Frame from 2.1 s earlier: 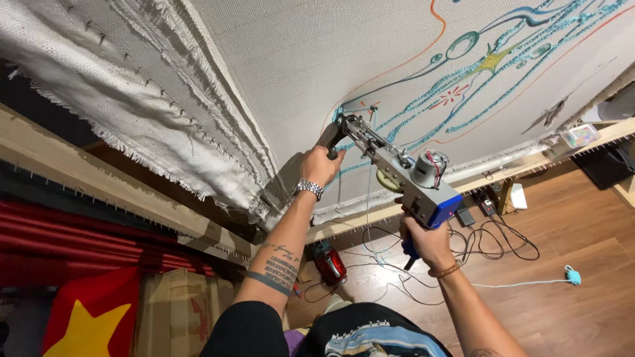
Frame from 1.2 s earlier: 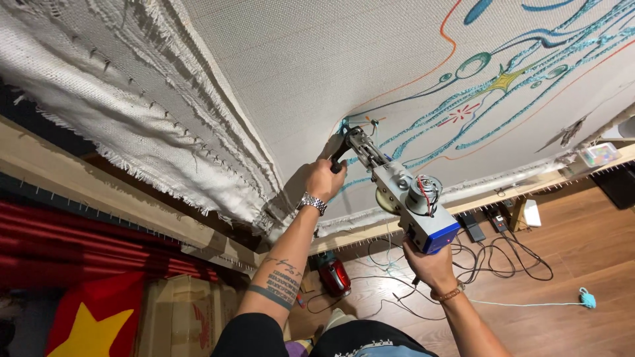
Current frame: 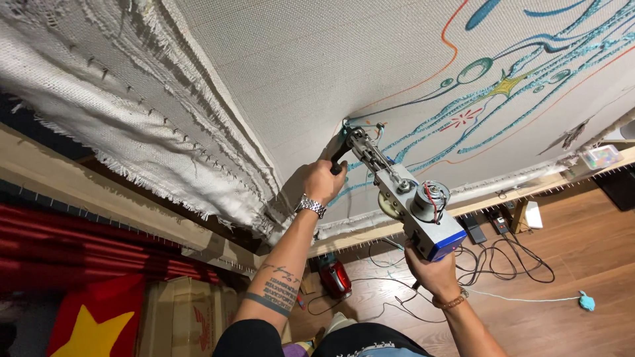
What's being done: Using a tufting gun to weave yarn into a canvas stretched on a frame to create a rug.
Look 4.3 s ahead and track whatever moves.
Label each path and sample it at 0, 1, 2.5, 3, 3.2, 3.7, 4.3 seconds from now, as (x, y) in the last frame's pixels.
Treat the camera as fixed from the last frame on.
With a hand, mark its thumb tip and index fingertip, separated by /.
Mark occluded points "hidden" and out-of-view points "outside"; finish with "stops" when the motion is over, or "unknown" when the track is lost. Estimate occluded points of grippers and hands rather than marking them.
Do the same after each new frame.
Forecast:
silver and blue tufting gun: (409, 200) (405, 206) (420, 197) (423, 197) (424, 197) (427, 196) (431, 196)
left hand: (347, 163)/(335, 181) (339, 162)/(326, 176) (348, 155)/(335, 171) (351, 155)/(334, 171) (353, 152)/(337, 168) (356, 154)/(341, 166) (359, 149)/(341, 164)
right hand: (405, 248)/(417, 233) (390, 254)/(385, 238) (403, 244)/(402, 244) (407, 244)/(398, 227) (407, 244)/(399, 225) (411, 245)/(402, 222) (413, 242)/(405, 219)

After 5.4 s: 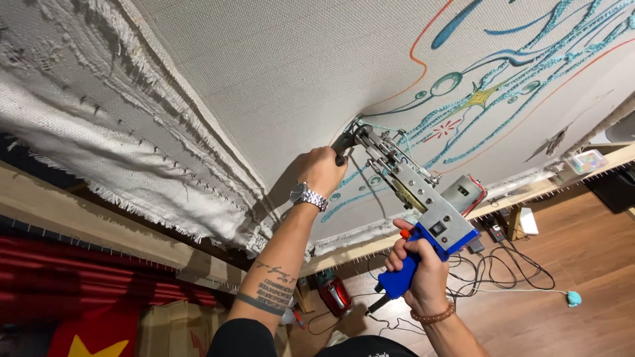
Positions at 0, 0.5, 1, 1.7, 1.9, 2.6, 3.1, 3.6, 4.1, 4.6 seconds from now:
silver and blue tufting gun: (422, 198) (421, 197) (425, 195) (428, 192) (428, 191) (431, 192) (435, 187) (439, 186) (428, 191) (432, 189)
left hand: (347, 158)/(334, 168) (349, 157)/(333, 166) (350, 153)/(335, 160) (355, 156)/(338, 161) (356, 154)/(338, 161) (358, 151)/(340, 162) (361, 149)/(343, 156) (364, 145)/(347, 154) (360, 147)/(342, 153) (364, 144)/(346, 148)
right hand: (406, 243)/(396, 223) (406, 243)/(396, 222) (407, 241)/(401, 228) (411, 239)/(402, 225) (412, 238)/(402, 222) (415, 239)/(408, 228) (419, 235)/(408, 218) (422, 233)/(410, 213) (405, 236)/(403, 225) (410, 234)/(406, 222)

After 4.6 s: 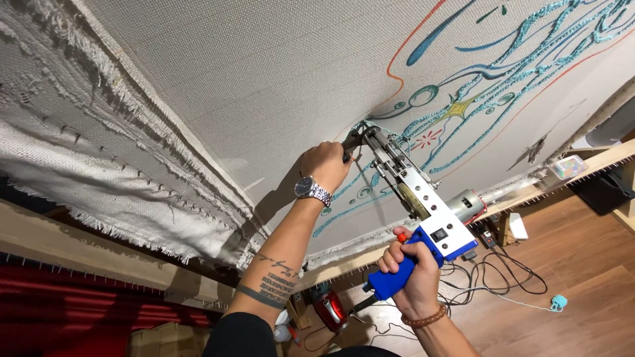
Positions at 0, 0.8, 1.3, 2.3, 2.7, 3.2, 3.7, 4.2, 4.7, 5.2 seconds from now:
silver and blue tufting gun: (422, 200) (431, 199) (438, 195) (425, 211) (426, 210) (430, 207) (435, 204) (435, 203) (436, 202) (440, 201)
left hand: (353, 157)/(336, 161) (356, 157)/(342, 158) (357, 153)/(345, 154) (357, 167)/(340, 168) (358, 163)/(343, 159) (360, 160)/(347, 156) (360, 156)/(350, 156) (363, 158)/(350, 154) (364, 157)/(352, 156) (369, 156)/(355, 155)
right hand: (401, 246)/(397, 234) (411, 243)/(402, 222) (418, 239)/(408, 221) (394, 251)/(394, 241) (394, 246)/(395, 239) (398, 243)/(401, 236) (403, 240)/(405, 234) (405, 240)/(408, 235) (407, 240)/(406, 228) (412, 239)/(409, 226)

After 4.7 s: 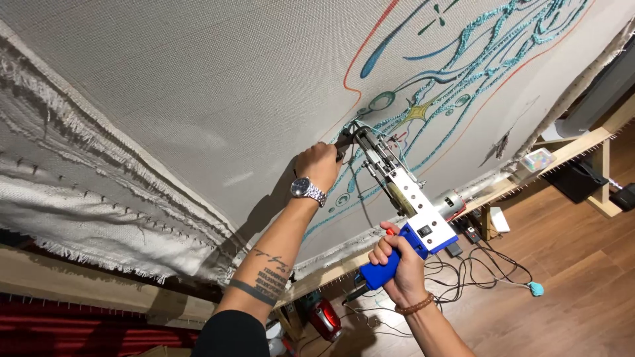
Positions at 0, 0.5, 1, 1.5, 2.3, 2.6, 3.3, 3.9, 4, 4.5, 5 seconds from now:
silver and blue tufting gun: (411, 198) (414, 197) (413, 197) (419, 195) (427, 191) (424, 190) (429, 188) (432, 187) (437, 186) (502, 202) (555, 202)
left hand: (341, 162)/(328, 162) (345, 160)/(332, 160) (347, 156)/(331, 161) (348, 158)/(334, 160) (356, 157)/(341, 159) (355, 151)/(338, 157) (359, 150)/(342, 153) (360, 147)/(345, 155) (366, 148)/(350, 157) (447, 183)/(437, 188) (483, 193)/(482, 193)
right hand: (385, 238)/(383, 226) (390, 237)/(386, 224) (390, 238)/(389, 230) (396, 236)/(395, 228) (412, 231)/(402, 223) (410, 232)/(402, 224) (415, 230)/(405, 218) (420, 227)/(429, 246) (423, 226)/(435, 243) (513, 253)/(523, 252) (570, 258)/(590, 259)

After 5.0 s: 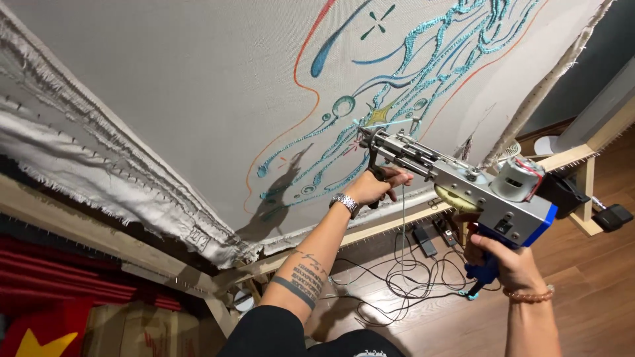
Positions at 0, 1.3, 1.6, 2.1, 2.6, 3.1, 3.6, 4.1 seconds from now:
silver and blue tufting gun: (466, 188) (266, 213) (278, 215) (298, 221) (289, 224) (272, 222) (281, 223) (335, 181)
left hand: (407, 176)/(412, 178) (230, 238)/(247, 238) (238, 229)/(248, 241) (255, 235)/(256, 236) (248, 237)/(249, 241) (235, 241)/(239, 247) (251, 243)/(255, 242) (294, 204)/(302, 197)
right hand: (472, 239)/(489, 242) (318, 147)/(341, 115) (311, 151)/(336, 119) (300, 158)/(327, 129) (304, 170)/(317, 142) (291, 172)/(285, 154) (286, 203)/(292, 184) (337, 236)/(324, 211)

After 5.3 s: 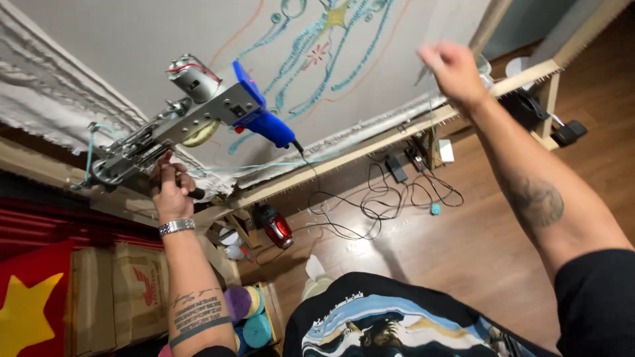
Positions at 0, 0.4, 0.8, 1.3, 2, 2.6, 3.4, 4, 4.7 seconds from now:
silver and blue tufting gun: (189, 119) (262, 139) (281, 148) (321, 129) (370, 122) (382, 120) (376, 130) (375, 169) (381, 167)
small turquoise yarn ball with strand: (435, 209) (404, 202) (403, 199) (400, 206) stops
left hand: (165, 162)/(173, 154) (221, 165)/(224, 162) (237, 168)/(238, 163) (270, 158)/(274, 155) (321, 151)/(321, 145) (322, 149)/(331, 154) (320, 154)/(326, 147) (341, 183)/(336, 192) (341, 183)/(337, 190)
right hand: (420, 49)/(431, 71) (421, 0)/(413, 2) (446, 55)/(437, 67) (356, 161)/(350, 149) (398, 150)/(402, 157) (408, 146)/(405, 148) (439, 92)/(450, 75) (336, 152)/(329, 151) (342, 138)/(335, 136)

